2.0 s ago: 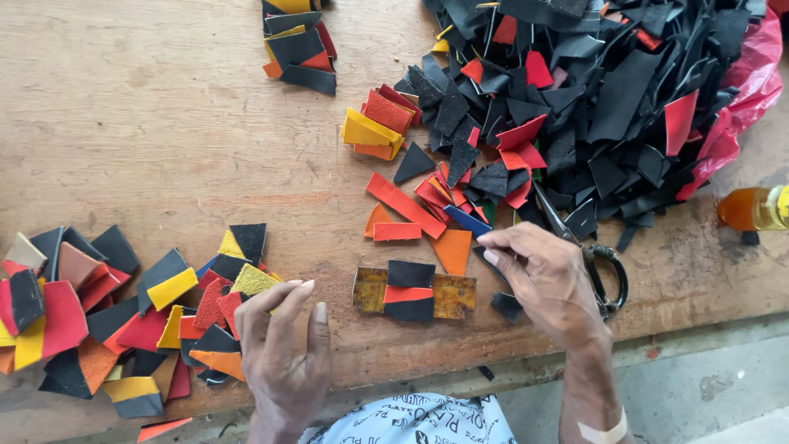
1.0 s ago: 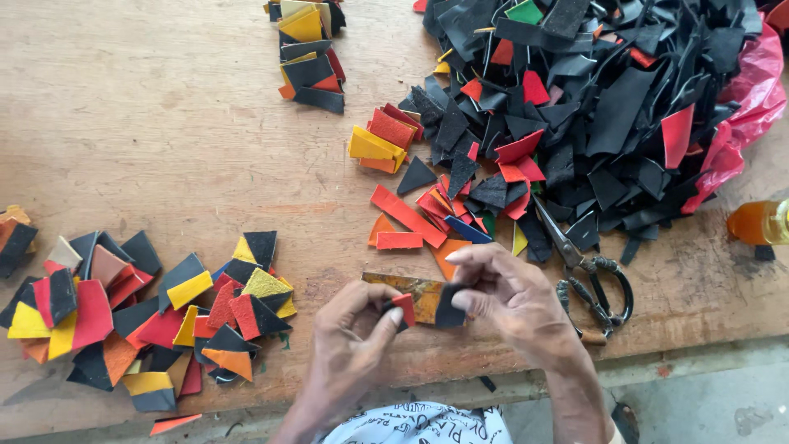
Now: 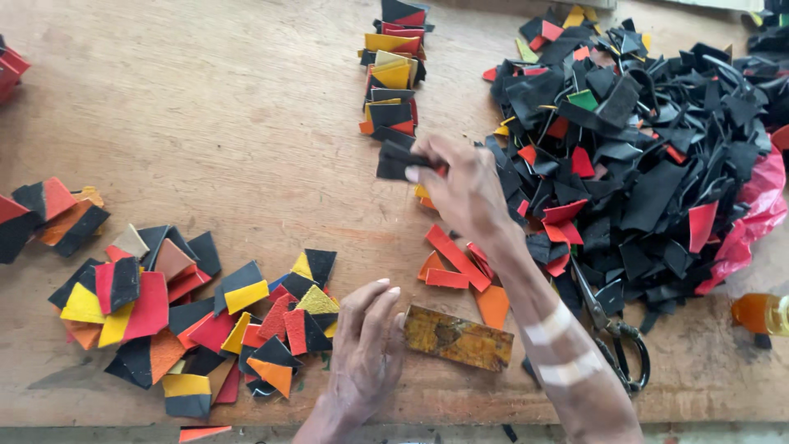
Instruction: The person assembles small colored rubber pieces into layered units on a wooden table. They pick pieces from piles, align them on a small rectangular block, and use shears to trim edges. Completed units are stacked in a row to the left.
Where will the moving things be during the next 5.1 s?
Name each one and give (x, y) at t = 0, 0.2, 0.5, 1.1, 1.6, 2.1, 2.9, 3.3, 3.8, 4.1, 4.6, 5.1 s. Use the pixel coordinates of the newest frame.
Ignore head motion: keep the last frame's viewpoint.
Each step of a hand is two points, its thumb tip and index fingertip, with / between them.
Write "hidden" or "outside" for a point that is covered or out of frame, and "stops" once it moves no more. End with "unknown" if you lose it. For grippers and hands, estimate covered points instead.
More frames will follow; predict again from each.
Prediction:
stained rectangular block: (457, 338) (457, 338) (457, 338) (457, 338) (457, 338) (457, 338) (457, 338) (457, 338) (452, 334) (452, 334) (471, 310) (471, 310)
black and orange-red rubber piece: (399, 166) (382, 150) (384, 142) stops
small black rubber rectangle: (404, 153) (386, 136) (386, 124) stops
yellow and black rubber piece: (313, 266) (313, 266) (313, 266) (342, 256) (366, 265) (369, 247) (414, 256) (468, 333) (469, 336) (468, 338) (460, 345) (460, 345)
blue and red rubber piece: hidden (275, 288) (275, 288) (275, 288) (275, 288) (275, 288) (306, 250) (320, 248) stops
yellow and orange-red rubber piece: hidden hidden hidden hidden hidden (356, 286) (329, 281) (336, 277) stops
left hand: (399, 317)/(392, 289) (397, 315)/(394, 291) (396, 325)/(399, 300) (375, 315)/(374, 288) (354, 293)/(331, 264) (333, 295)/(297, 264) (309, 253)/(289, 246) (355, 281)/(348, 251) (426, 344)/(430, 295) (424, 357)/(429, 299) (426, 357)/(431, 296) (419, 359)/(427, 298)
right hand: (412, 176)/(420, 161) (393, 152)/(397, 135) (371, 146)/(378, 109) (348, 256)/(341, 237) (371, 253)/(367, 246) (380, 237)/(378, 229) (430, 245)/(425, 239) (521, 340)/(505, 322) (471, 368)/(486, 321) (466, 369)/(484, 318) (456, 377)/(480, 316) (460, 371)/(476, 325)

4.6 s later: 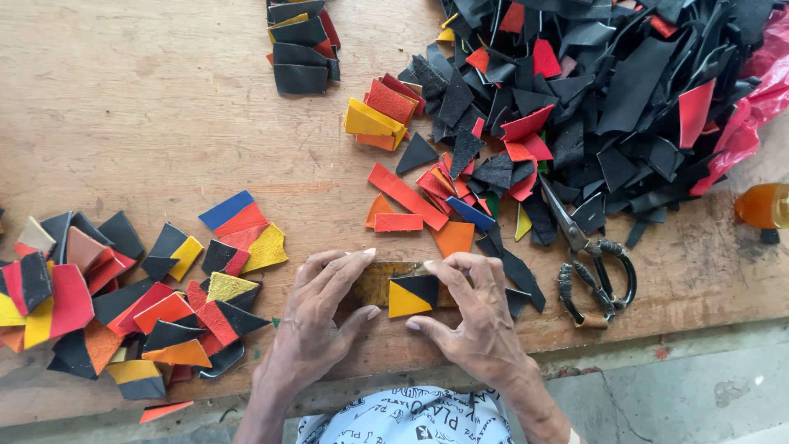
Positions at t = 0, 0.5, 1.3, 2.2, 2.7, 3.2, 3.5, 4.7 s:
yellow and black rubber piece: (413, 295) (413, 295) (413, 295) (439, 237) (424, 175) (418, 137) (422, 132) (436, 139)
metal shears: (578, 243) (578, 243) (578, 243) (568, 266) (542, 296) (449, 253) stops
left hand: (375, 313)/(369, 248) (370, 316)/(367, 251) (372, 316)/(368, 249) (433, 261)/(412, 216) (426, 216)/(424, 178) (424, 178)/(419, 119) (424, 173)/(419, 117) (438, 181)/(436, 124)
right hand: (413, 327)/(429, 262) (417, 320)/(427, 272) (417, 326)/(431, 267) (580, 309)/(600, 287) (503, 337)/(517, 338) (421, 298)/(429, 277) (416, 290)/(434, 283) (414, 273)/(431, 283)

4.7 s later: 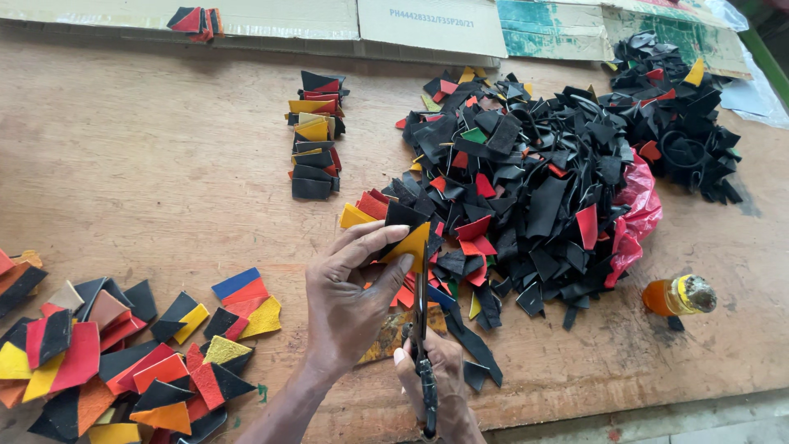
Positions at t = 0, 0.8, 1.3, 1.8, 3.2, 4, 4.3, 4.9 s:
yellow and black rubber piece: (407, 238) (416, 249) (430, 262) (409, 287) (387, 359) (388, 374) stops
metal shears: (419, 333) (425, 329) (437, 318) (497, 327) (521, 333) stops
left hand: (408, 262)/(406, 228) (417, 274)/(418, 239) (432, 289)/(434, 254) (422, 298)/(409, 249) (350, 370)/(363, 319) (345, 384)/(355, 327) (344, 370)/(345, 320) (361, 331)/(373, 291)
right hand: (392, 345)/(406, 355) (401, 332)/(407, 341) (407, 327)/(415, 332) (477, 351)/(499, 352) (401, 380)/(395, 338) (406, 388)/(408, 339) (414, 315)/(413, 298) (459, 328)/(462, 313)

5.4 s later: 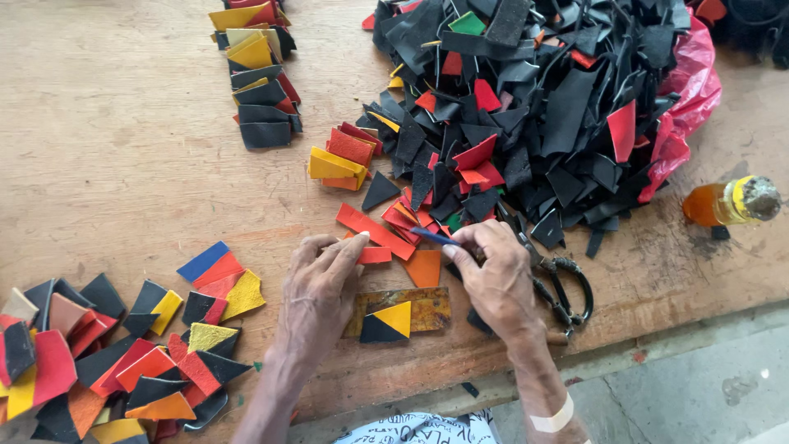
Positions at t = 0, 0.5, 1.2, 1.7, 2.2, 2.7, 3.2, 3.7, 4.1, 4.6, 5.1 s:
yellow and black rubber piece: (386, 322) (386, 322) (385, 320) (381, 318) (381, 318) (381, 318) (388, 314) (397, 309) (395, 311) (387, 320) (387, 320)
blue rubber wedge: (435, 237) (469, 248) (371, 303) (376, 297) (376, 299) (376, 299) (376, 302) (383, 240) stops
black rubber strip: hidden hidden hidden hidden hidden hidden hidden hidden (506, 236) (426, 288) (388, 293)
left hand: (358, 268)/(363, 232) (376, 364)/(386, 327) (381, 381)/(392, 340) (367, 346)/(336, 285) (372, 347)/(345, 289) (363, 354)/(329, 291) (382, 354)/(387, 324) (388, 345)/(393, 321) (384, 347)/(387, 325) (379, 348)/(350, 295) (373, 343)/(349, 295)
right hand: (448, 246)/(454, 238) (465, 256)/(466, 243) (371, 295)/(370, 287) (414, 300)/(405, 285) (428, 285)/(410, 271) (416, 327)/(412, 280) (389, 300)/(386, 284) (424, 261)/(426, 244) (523, 242)/(525, 223) (438, 287)/(429, 272) (391, 289)/(388, 279)

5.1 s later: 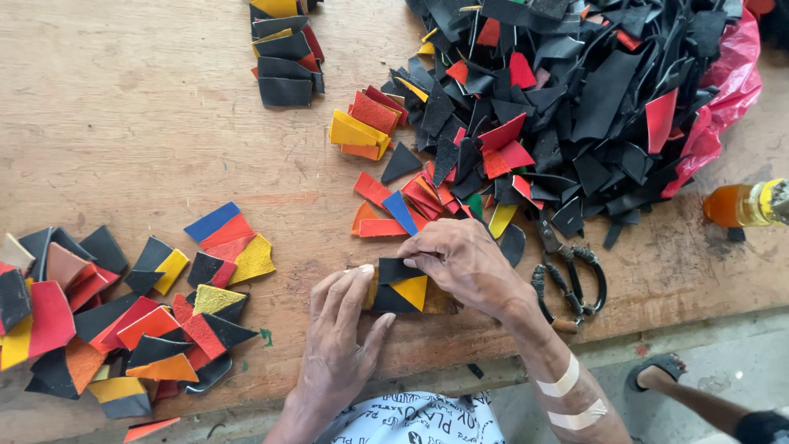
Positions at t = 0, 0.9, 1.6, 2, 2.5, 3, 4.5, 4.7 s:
yellow and black rubber piece: (401, 295) (401, 295) (394, 294) (397, 296) (404, 296) (367, 279) (284, 69) (284, 69)
black rubber strip: (407, 269) (406, 268) (404, 270) (405, 274) (410, 271) (425, 318) (285, 91) (285, 91)
left hand: (387, 319)/(366, 267) (340, 310)/(327, 282) (400, 313)/(379, 291) (407, 316)/(382, 289) (401, 314)/(393, 293) (367, 276)/(358, 250) (316, 282)/(308, 252) (324, 283)/(319, 259)
right hand: (410, 265)/(408, 254) (482, 261)/(477, 246) (405, 272)/(405, 252) (406, 275)/(415, 256) (413, 275)/(425, 266) (430, 321)/(420, 301) (283, 87)/(293, 27) (306, 137)/(316, 96)

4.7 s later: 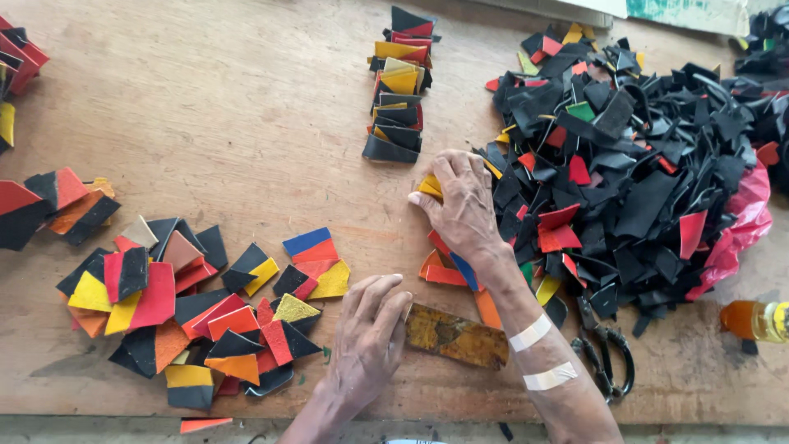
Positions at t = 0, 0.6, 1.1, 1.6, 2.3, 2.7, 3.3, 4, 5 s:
blue and red rubber piece: (311, 247) (311, 247) (365, 234) (444, 276) (453, 336) (457, 352) (462, 355) stops
yellow and orange-red rubber piece: (324, 277) (324, 277) (324, 277) (361, 266) (356, 278) stops
stack of yellow and orange rubber pieces: (438, 187) (473, 193) stops
left hand: (400, 317)/(405, 294) (409, 341)/(408, 330) (379, 316)/(386, 306) (390, 303)/(379, 269) (425, 362)/(429, 301) (427, 363)/(432, 303) (429, 369)/(435, 305) (429, 360)/(434, 302) (425, 353)/(430, 305)
right hand: (409, 193)/(426, 165) (339, 265)/(332, 242) (373, 225)/(370, 213) (454, 266)/(448, 260) (455, 365)/(461, 320) (462, 379)/(468, 340) (468, 386)/(480, 345) (603, 341)/(603, 322) (549, 254)/(550, 242)

